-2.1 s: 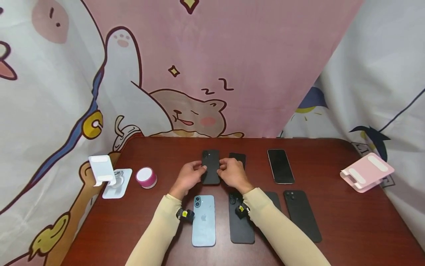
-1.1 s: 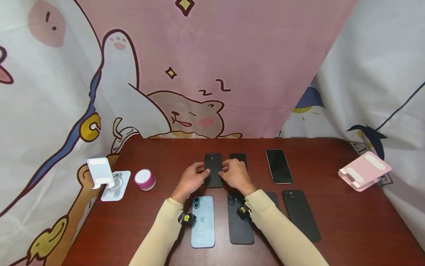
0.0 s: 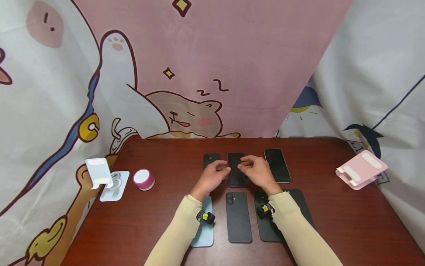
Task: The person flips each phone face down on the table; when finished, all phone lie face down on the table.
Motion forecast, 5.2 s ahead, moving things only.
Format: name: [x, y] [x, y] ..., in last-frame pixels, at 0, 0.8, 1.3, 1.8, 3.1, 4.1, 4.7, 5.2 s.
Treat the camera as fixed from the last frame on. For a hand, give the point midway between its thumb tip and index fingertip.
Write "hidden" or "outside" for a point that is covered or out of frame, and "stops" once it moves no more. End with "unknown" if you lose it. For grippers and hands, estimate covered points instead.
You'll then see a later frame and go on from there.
left hand: [233, 165] [237, 164] [234, 162] [242, 162] [239, 165] [239, 167] [241, 167] [243, 169]
right hand: [244, 163] [249, 164] [243, 165] [245, 160] [247, 157] [255, 162] [257, 163] [257, 165]

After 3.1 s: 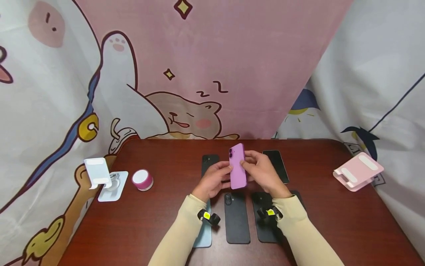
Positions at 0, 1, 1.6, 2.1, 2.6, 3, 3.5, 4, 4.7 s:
left hand: [238, 165] [238, 168] [240, 168] [241, 170] [242, 167] [252, 165] [270, 168] [276, 169] [275, 163]
right hand: [246, 158] [253, 163] [256, 164] [255, 166] [258, 164] [272, 161] [287, 161] [287, 162] [282, 162]

